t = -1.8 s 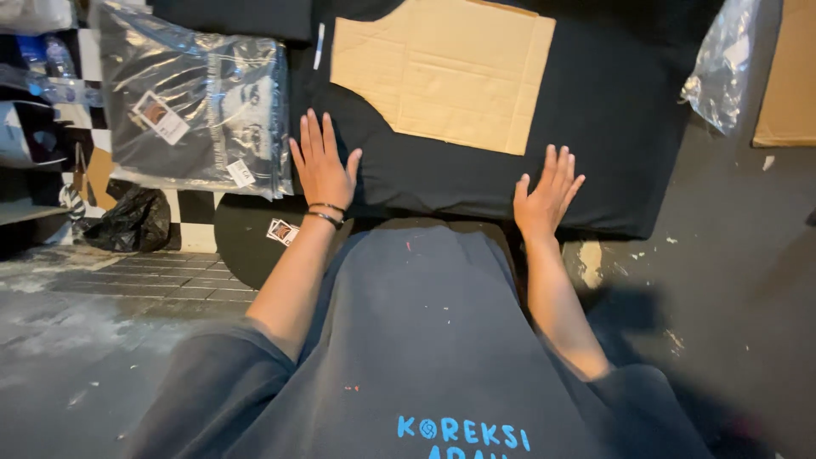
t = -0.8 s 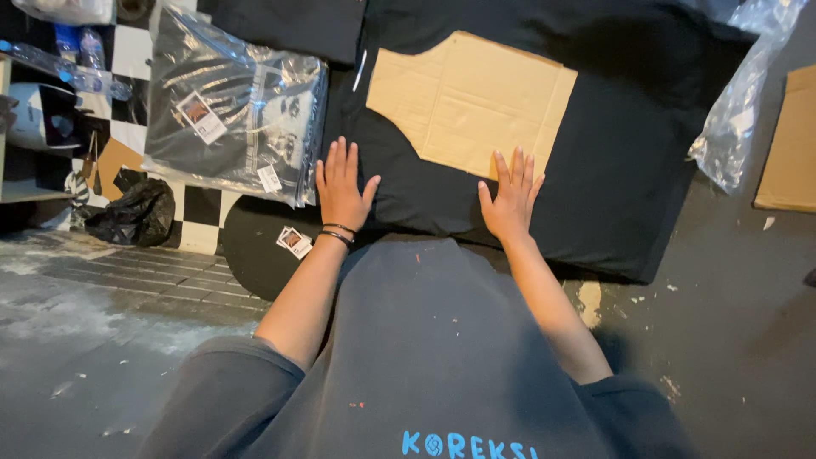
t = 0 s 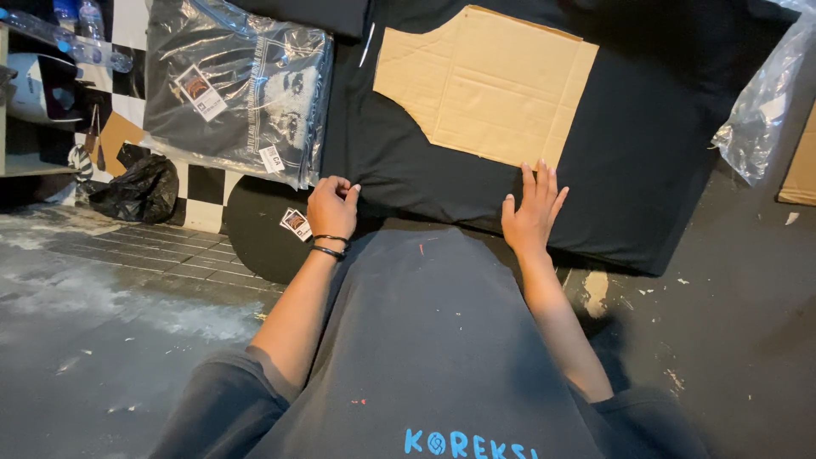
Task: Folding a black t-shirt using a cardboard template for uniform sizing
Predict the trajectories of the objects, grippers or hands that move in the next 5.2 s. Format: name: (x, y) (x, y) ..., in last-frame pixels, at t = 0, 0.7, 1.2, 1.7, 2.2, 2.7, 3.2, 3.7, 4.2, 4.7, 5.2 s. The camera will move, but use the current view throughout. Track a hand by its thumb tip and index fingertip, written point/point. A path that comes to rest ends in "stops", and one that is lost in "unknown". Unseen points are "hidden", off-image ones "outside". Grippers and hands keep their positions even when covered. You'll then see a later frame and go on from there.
left hand: (357, 190)/(348, 191) (425, 133)/(413, 99) (464, 104)/(450, 52) (475, 99)/(449, 51) (472, 100)/(448, 52) (422, 109)/(403, 70) (438, 171)/(422, 128) (450, 156)/(437, 113) stops
right hand: (510, 198)/(524, 165) (498, 187)/(518, 152) (496, 182)/(509, 151) (510, 136)/(527, 95) (523, 162)/(543, 122) (561, 200)/(596, 172) (541, 198)/(577, 164) (533, 186)/(552, 164) (533, 187)/(549, 173) stops

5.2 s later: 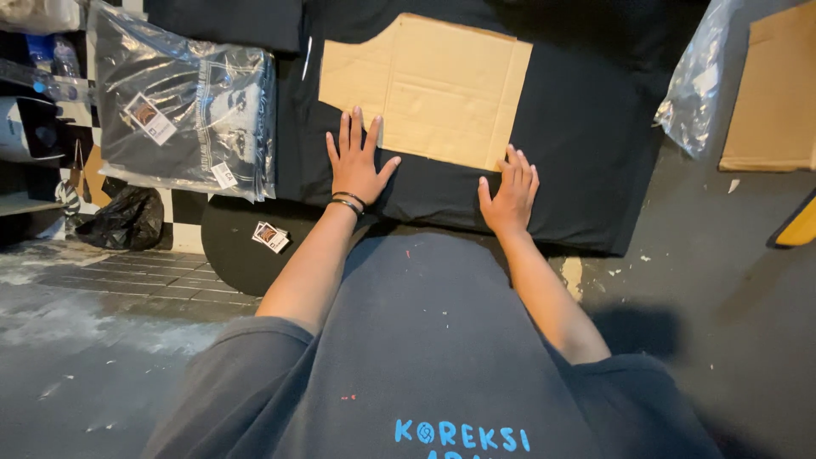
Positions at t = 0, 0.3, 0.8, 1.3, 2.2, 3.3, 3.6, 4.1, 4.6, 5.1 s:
black t-shirt: (485, 115) (485, 115) (485, 115) (485, 115) (481, 122) (489, 84) (487, 83) (488, 86) (479, 78) (476, 64)
left hand: (398, 158)/(379, 117) (397, 159)/(381, 115) (331, 207)/(282, 194) (340, 218)/(313, 209) (335, 237)/(336, 228) (367, 123)/(355, 88) (350, 119)/(325, 76) (315, 131)/(307, 120) (308, 124)/(294, 114) (308, 125)/(304, 133)
right hand: (483, 179)/(498, 165) (484, 178)/(499, 164) (510, 222)/(533, 195) (524, 228)/(579, 226) (541, 238)/(547, 241) (552, 159)/(578, 130) (603, 160)/(642, 143) (502, 138)/(518, 98) (491, 136)/(509, 97) (369, 82)/(369, 54)

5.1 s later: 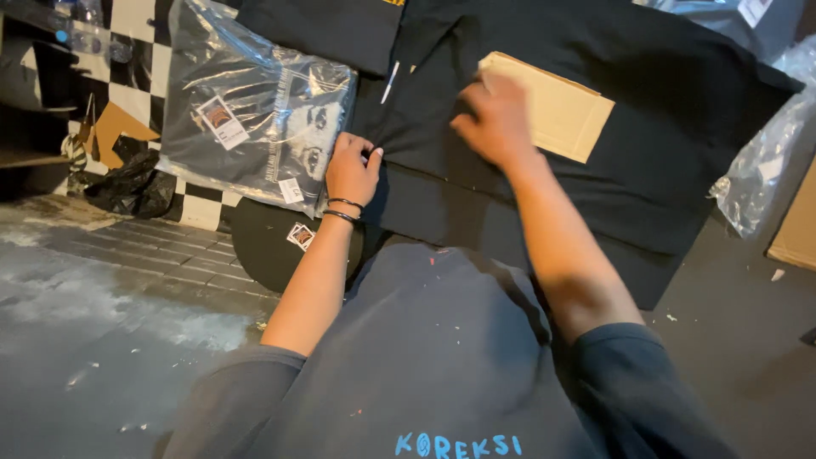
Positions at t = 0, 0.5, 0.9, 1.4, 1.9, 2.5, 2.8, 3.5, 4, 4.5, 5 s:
left hand: (379, 148)/(372, 154) (378, 145)/(371, 152) (373, 147)/(363, 145) (448, 136)/(452, 96) (462, 141)/(471, 105) (587, 207)/(597, 193) (591, 234)/(604, 221) (607, 233)/(608, 228) (596, 210)/(612, 174) (586, 211)/(591, 170) (545, 181)/(535, 147)
right hand: (456, 120)/(464, 94) (491, 60)/(514, 16) (433, 105)/(446, 62) (505, 173)/(524, 140) (612, 217)/(643, 195) (659, 254)/(695, 252) (659, 255)/(682, 252) (669, 260)/(680, 258) (658, 238)/(695, 215) (649, 227)/(678, 200) (636, 230)/(661, 203)

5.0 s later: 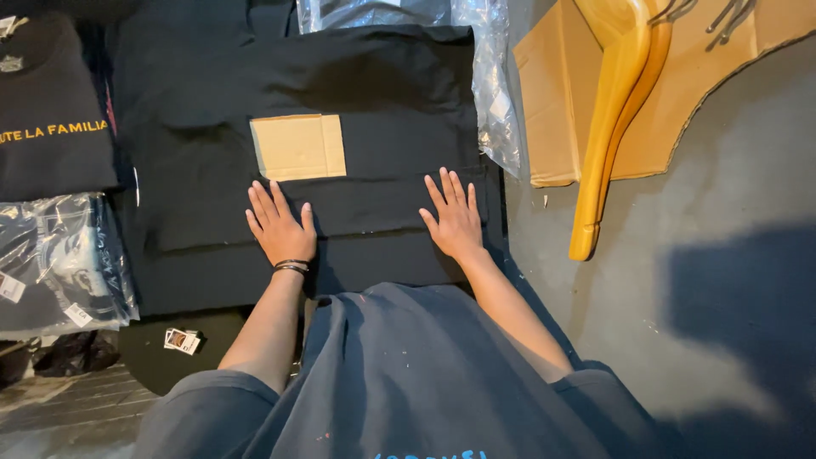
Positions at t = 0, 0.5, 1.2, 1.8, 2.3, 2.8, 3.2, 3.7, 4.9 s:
left hand: (308, 205)/(274, 183) (332, 213)/(349, 192) (281, 205)/(250, 181) (352, 219)/(342, 188) (300, 209)/(285, 183) (302, 207)/(280, 181) (274, 210)/(252, 174) (250, 198)/(229, 156) (169, 150)/(141, 115)
right hand: (420, 211)/(425, 178) (421, 213)/(419, 180) (409, 227)/(404, 198) (424, 214)/(426, 181) (429, 212)/(428, 182) (412, 211)/(416, 173) (417, 203)/(420, 167) (272, 233)/(255, 198) (231, 143)/(226, 110)

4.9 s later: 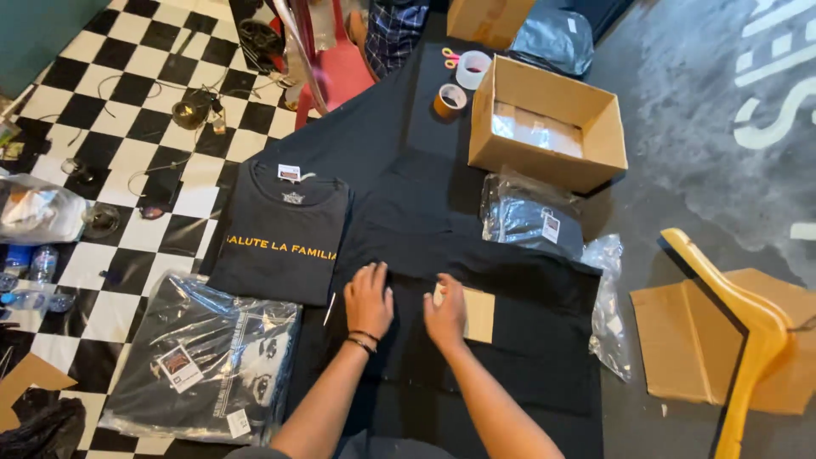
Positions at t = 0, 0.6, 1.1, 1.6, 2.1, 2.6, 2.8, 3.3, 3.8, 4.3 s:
left hand: (388, 291)/(385, 263) (398, 353)/(396, 321) (393, 354)/(387, 318) (388, 356)/(381, 322) (396, 404)/(408, 373) (347, 353)/(341, 325) (353, 352)/(346, 321) (411, 359)/(408, 327) (411, 349)/(403, 318) (406, 333)/(391, 302)
right hand: (427, 297)/(440, 276) (403, 378)/(408, 344) (425, 378)/(433, 344) (427, 379)/(434, 345) (412, 426)/(407, 392) (525, 386)/(538, 364) (528, 384)/(549, 362) (472, 390)/(474, 361) (507, 371)/(524, 350) (546, 374)/(558, 351)

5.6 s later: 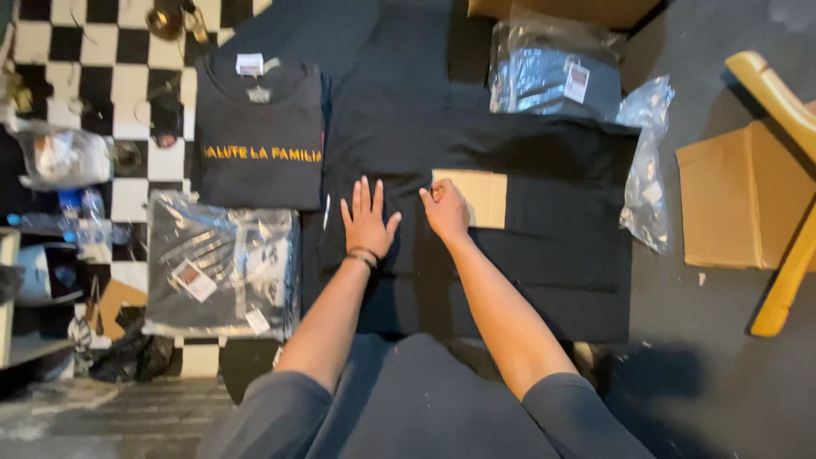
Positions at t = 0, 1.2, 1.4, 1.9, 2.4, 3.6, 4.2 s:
black t-shirt: (478, 198) (487, 199) (487, 199) (486, 190) (486, 190) (509, 206) (529, 212)
left hand: (399, 217)/(380, 183) (376, 176)/(362, 157) (367, 168)/(359, 160) (414, 210)/(403, 180) (418, 235)/(411, 204) (537, 285)/(535, 281) (537, 286)/(537, 281)
right hand: (421, 192)/(432, 191) (423, 202)/(434, 179) (423, 177)/(432, 173) (422, 214)/(434, 195) (593, 262)/(606, 239) (618, 292)/(625, 290) (637, 294)/(646, 286)

